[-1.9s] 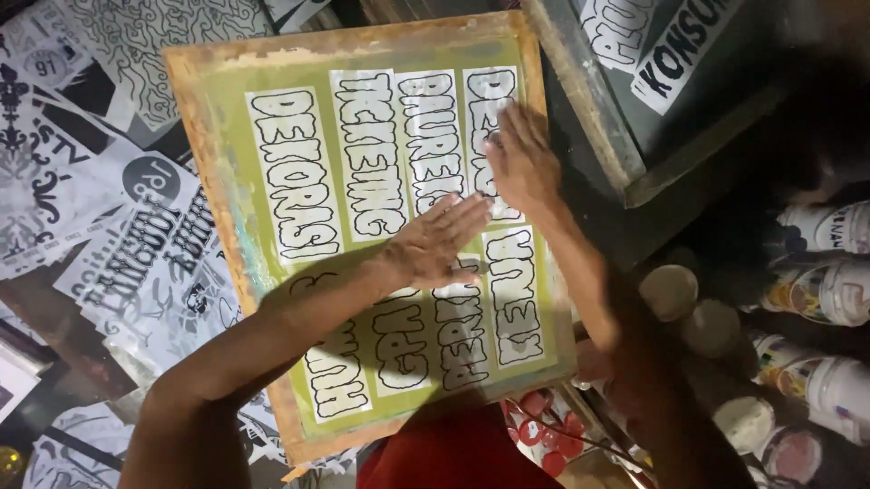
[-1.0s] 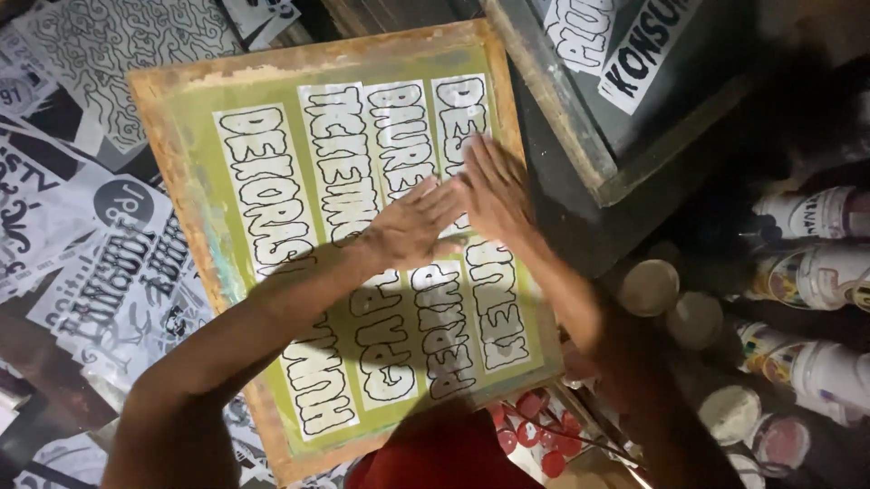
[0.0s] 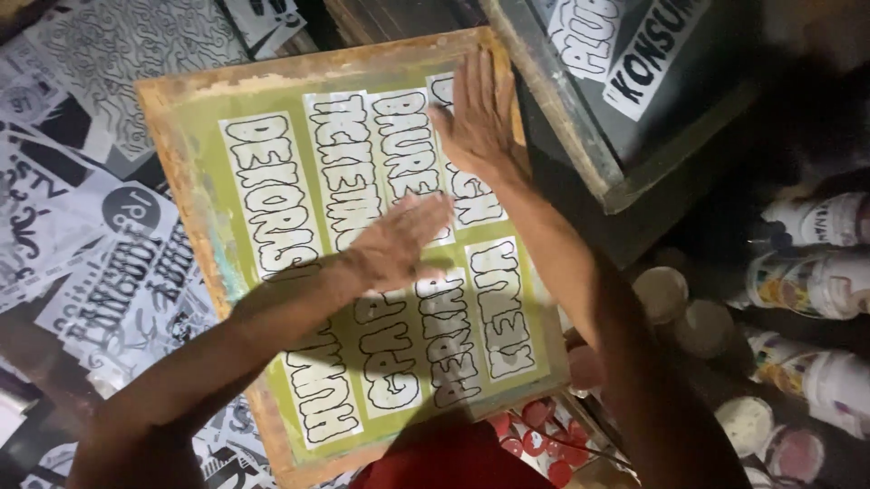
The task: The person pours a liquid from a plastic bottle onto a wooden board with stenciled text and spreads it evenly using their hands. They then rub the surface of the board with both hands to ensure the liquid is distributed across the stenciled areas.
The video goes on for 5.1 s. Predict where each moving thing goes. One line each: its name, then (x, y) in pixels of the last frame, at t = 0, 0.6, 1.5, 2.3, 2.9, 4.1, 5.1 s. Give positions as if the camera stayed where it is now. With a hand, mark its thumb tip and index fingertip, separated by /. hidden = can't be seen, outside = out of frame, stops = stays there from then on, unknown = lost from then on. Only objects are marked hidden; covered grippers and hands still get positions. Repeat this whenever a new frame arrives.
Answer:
left hand: (456, 276)/(456, 212) (414, 143)/(408, 72) (487, 188)/(485, 130) (472, 152)/(469, 96) (483, 344)/(457, 278) (451, 432)/(436, 393) outside
right hand: (426, 115)/(458, 67) (462, 220)/(486, 174) (497, 201)/(512, 198) (482, 180)/(495, 146) (481, 279)/(496, 229) (321, 331)/(301, 271) outside

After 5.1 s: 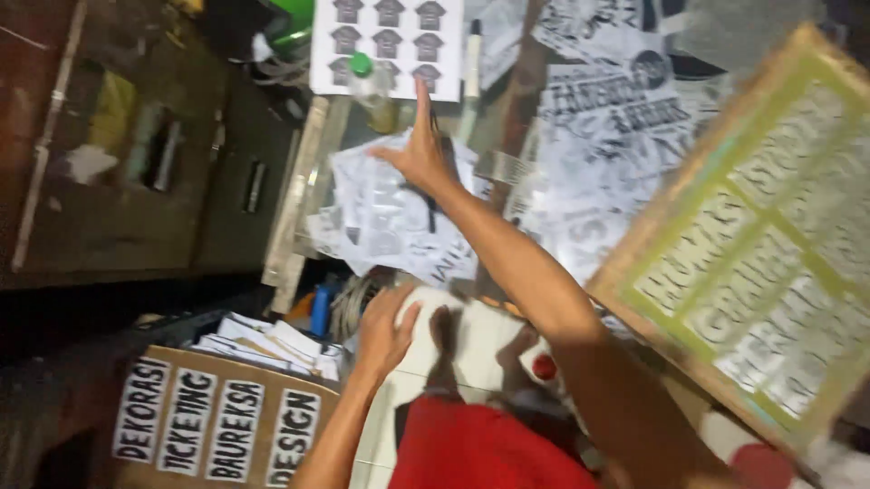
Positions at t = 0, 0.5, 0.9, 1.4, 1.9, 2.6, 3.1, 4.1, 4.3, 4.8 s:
plastic oil bottle with green cap: (371, 92) (438, 98) outside outside outside outside outside (445, 112) (388, 85) (365, 110)
left hand: (421, 306)/(417, 285) (386, 313)/(387, 297) (507, 313)/(508, 297) (605, 393)/(603, 370) (584, 390)/(580, 367) (590, 374)/(584, 349) (536, 306)/(527, 290) (392, 299)/(389, 283) (332, 303)/(330, 290) (461, 238)/(463, 218)
right hand: (371, 149)/(425, 76) (423, 116)/(457, 84) outside outside outside outside outside (418, 131)/(450, 76) (360, 102)/(392, 59) (680, 230)/(732, 220)

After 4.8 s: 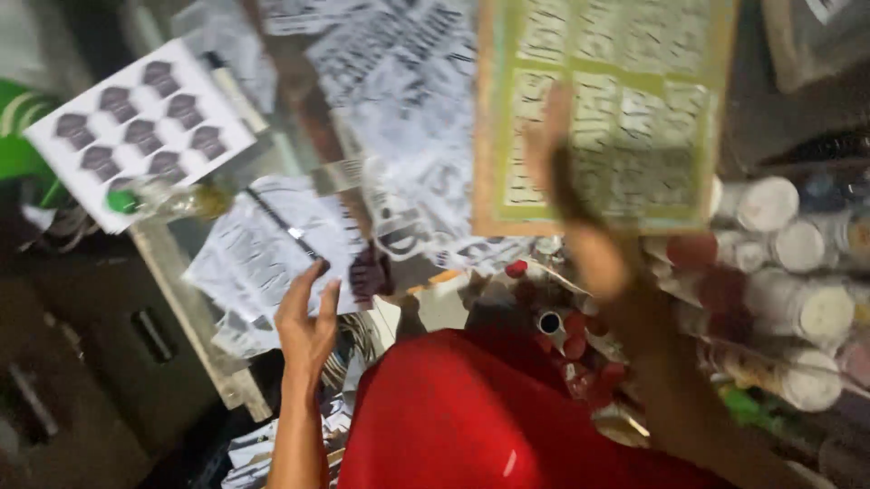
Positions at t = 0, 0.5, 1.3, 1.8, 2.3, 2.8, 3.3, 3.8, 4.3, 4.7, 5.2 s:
left hand: (337, 285)/(327, 265) (589, 154)/(558, 107) (645, 222)/(654, 183) (626, 216)/(639, 180) (628, 175)/(633, 126) (650, 170)/(642, 118) (620, 218)/(639, 176) outside (648, 29)/(606, 2) outside outside
right hand: (519, 122)/(549, 88) (582, 200)/(597, 157) (643, 202)/(660, 168) (651, 129)/(673, 96) (648, 139)/(666, 100) (648, 167)/(680, 139) (661, 123)/(690, 97) outside outside outside outside

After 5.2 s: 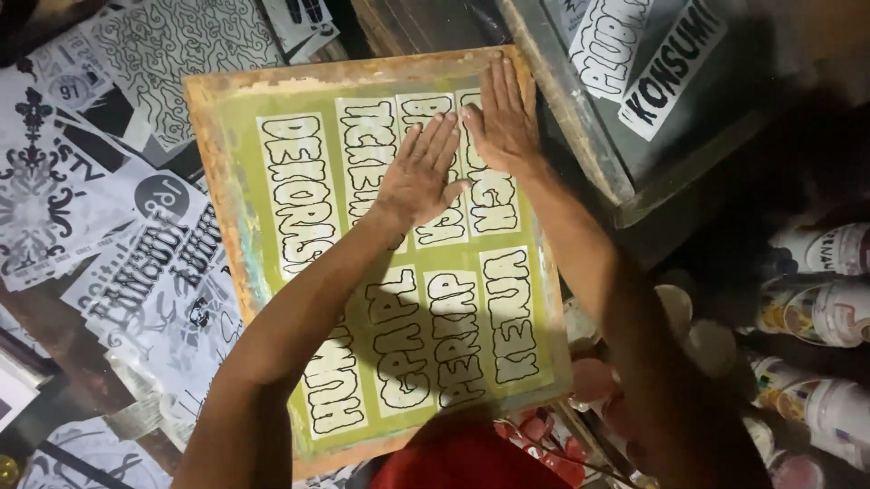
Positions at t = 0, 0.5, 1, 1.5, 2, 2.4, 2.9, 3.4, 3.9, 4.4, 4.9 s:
wooden screen frame with green mesh: (387, 253) (387, 253) (387, 253) (387, 253) (387, 253) (401, 251) (406, 250) (391, 275) stops
paper strip lettered HUMAS: (328, 364) (328, 364) (328, 364) (328, 364) (328, 364) (328, 364) (328, 364) (328, 364) (328, 364) (309, 372) (312, 361)
left hand: (472, 180)/(461, 127) (479, 202)/(450, 148) (483, 395)/(472, 329) (370, 369)/(336, 308) (367, 386)/(320, 338) (261, 333)/(247, 320) (267, 321)/(254, 311) (374, 428)/(321, 384) (335, 466)/(314, 424) outside outside/(295, 474)
right hand: (465, 106)/(485, 66) (489, 268)/(509, 219) (488, 341)/(517, 304) (444, 317)/(478, 276) (220, 277)/(249, 207) (468, 275)/(492, 261) (552, 283)/(562, 284) (361, 323)/(371, 290) (332, 424)/(330, 419) (329, 431)/(325, 436) (328, 434)/(323, 434)

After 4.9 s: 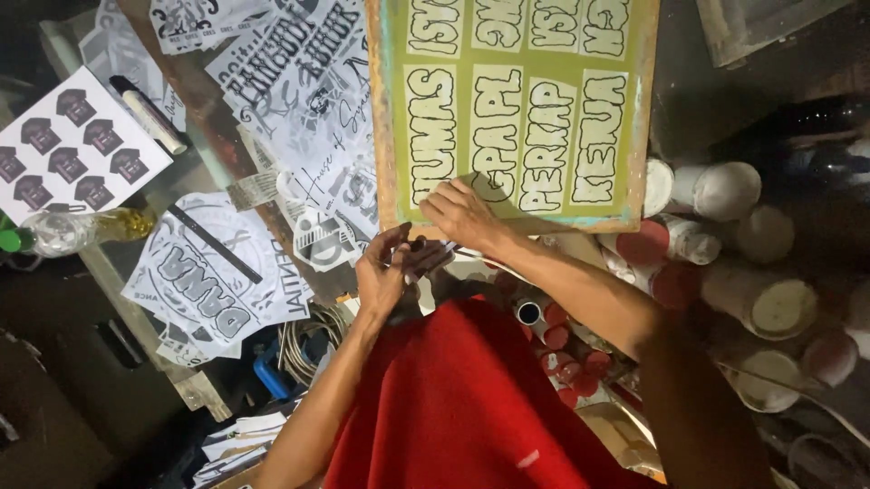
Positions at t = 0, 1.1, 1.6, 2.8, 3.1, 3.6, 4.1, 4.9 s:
paper strip lettered HUMAS: (431, 133) (411, 101) (432, 108) (431, 126) stops
left hand: (408, 244)/(407, 226) (361, 86)/(360, 51) (397, 134)/(385, 110) (398, 178)/(407, 158) (412, 164)/(411, 145) (422, 177)/(422, 137) (421, 154)/(418, 117) (409, 116)/(394, 75)
right hand: (431, 210)/(427, 209) (421, 208)/(441, 177) (476, 65)/(460, 80) (452, 66)/(451, 52) (451, 68)/(464, 69) (436, 133)/(442, 90) (433, 139)/(445, 96) (472, 141)/(477, 135)

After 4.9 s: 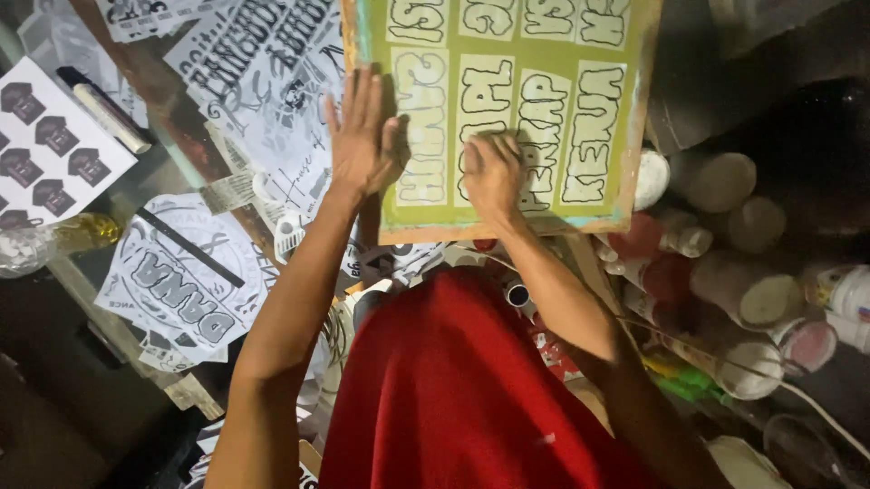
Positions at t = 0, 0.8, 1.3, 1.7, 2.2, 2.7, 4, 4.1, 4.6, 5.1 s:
paper strip lettered PERKAP: (541, 140) (541, 140) (541, 140) (541, 140) (541, 140) (541, 140) (528, 129) stops
left hand: (395, 121)/(377, 75) (412, 122)/(407, 77) (459, 143)/(461, 97) (470, 150)/(470, 105) (472, 148)/(471, 103) (475, 149)/(478, 103) (523, 141)/(528, 102) (524, 141)/(526, 102) (529, 142)/(529, 101) (533, 149)/(535, 106)
right hand: (463, 144)/(469, 137) (515, 135)/(517, 114) (506, 135)/(506, 123) (505, 136)/(507, 123) (486, 155)/(502, 127) (508, 152)/(518, 133) (554, 144)/(556, 133) (556, 143)/(556, 134) (559, 142)/(557, 133) (521, 169)/(546, 134)

